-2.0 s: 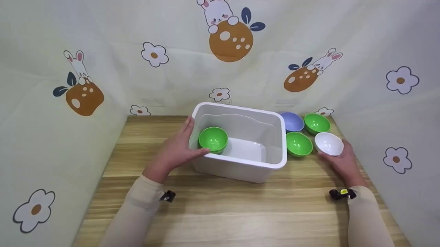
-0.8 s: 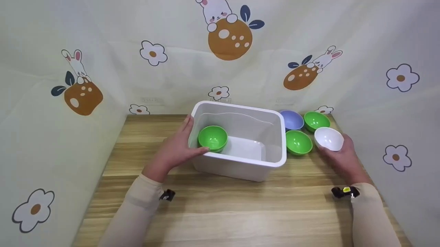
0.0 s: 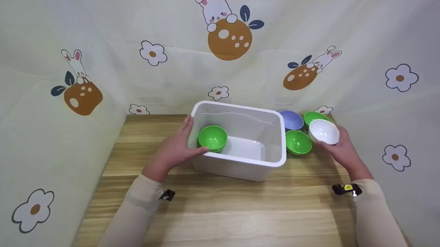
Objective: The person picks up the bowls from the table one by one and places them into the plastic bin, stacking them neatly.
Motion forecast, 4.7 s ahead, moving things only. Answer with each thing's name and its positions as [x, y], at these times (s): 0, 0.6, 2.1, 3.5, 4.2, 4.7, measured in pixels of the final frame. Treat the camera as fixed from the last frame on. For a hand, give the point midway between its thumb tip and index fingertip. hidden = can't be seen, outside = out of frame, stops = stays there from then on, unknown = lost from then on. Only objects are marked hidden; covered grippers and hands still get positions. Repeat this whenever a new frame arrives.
white plastic bowl: [324, 132] [316, 126] [292, 115] [264, 112] [247, 113] [235, 114]
right hand: [323, 135] [316, 128] [291, 118] [264, 116] [247, 116] [234, 117]

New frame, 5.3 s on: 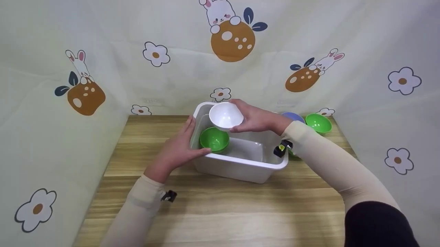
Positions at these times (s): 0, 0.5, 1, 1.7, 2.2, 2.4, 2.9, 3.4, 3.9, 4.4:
white plastic bowl: [226, 117] [221, 119] [216, 124] [215, 132] [213, 134] stops
right hand: [225, 119] [221, 121] [215, 127] [215, 134] [213, 135] [214, 135] [213, 137] [213, 139] [214, 138] [224, 131]

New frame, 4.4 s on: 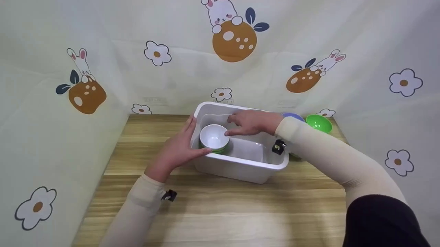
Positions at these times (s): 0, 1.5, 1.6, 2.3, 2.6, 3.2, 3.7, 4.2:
right hand: [224, 131] [291, 127] [293, 129] [298, 136] [299, 140] [299, 146] stops

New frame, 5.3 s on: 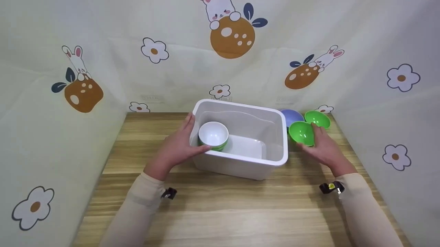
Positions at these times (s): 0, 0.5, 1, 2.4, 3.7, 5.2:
green plastic bowl: [302, 134] [305, 127] [306, 121] [280, 115] [253, 115] [227, 116]
right hand: [303, 135] [304, 127] [305, 122] [278, 117] [252, 116] [225, 117]

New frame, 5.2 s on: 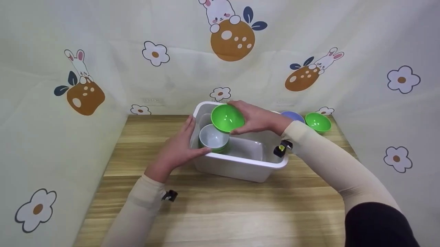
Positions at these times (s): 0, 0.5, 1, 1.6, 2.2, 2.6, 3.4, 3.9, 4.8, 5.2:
green plastic bowl: [228, 119] [222, 121] [218, 126] [215, 131] stops
right hand: [225, 120] [220, 122] [215, 127] [214, 132] [213, 133] [212, 134] [212, 136] [212, 136] [235, 121] [259, 121]

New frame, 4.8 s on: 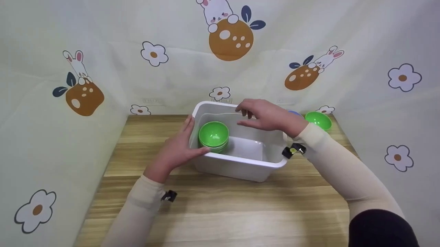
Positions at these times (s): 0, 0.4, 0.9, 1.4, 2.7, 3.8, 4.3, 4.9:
right hand: [234, 120] [258, 121] [285, 121] [295, 126] [323, 124] [316, 123] stops

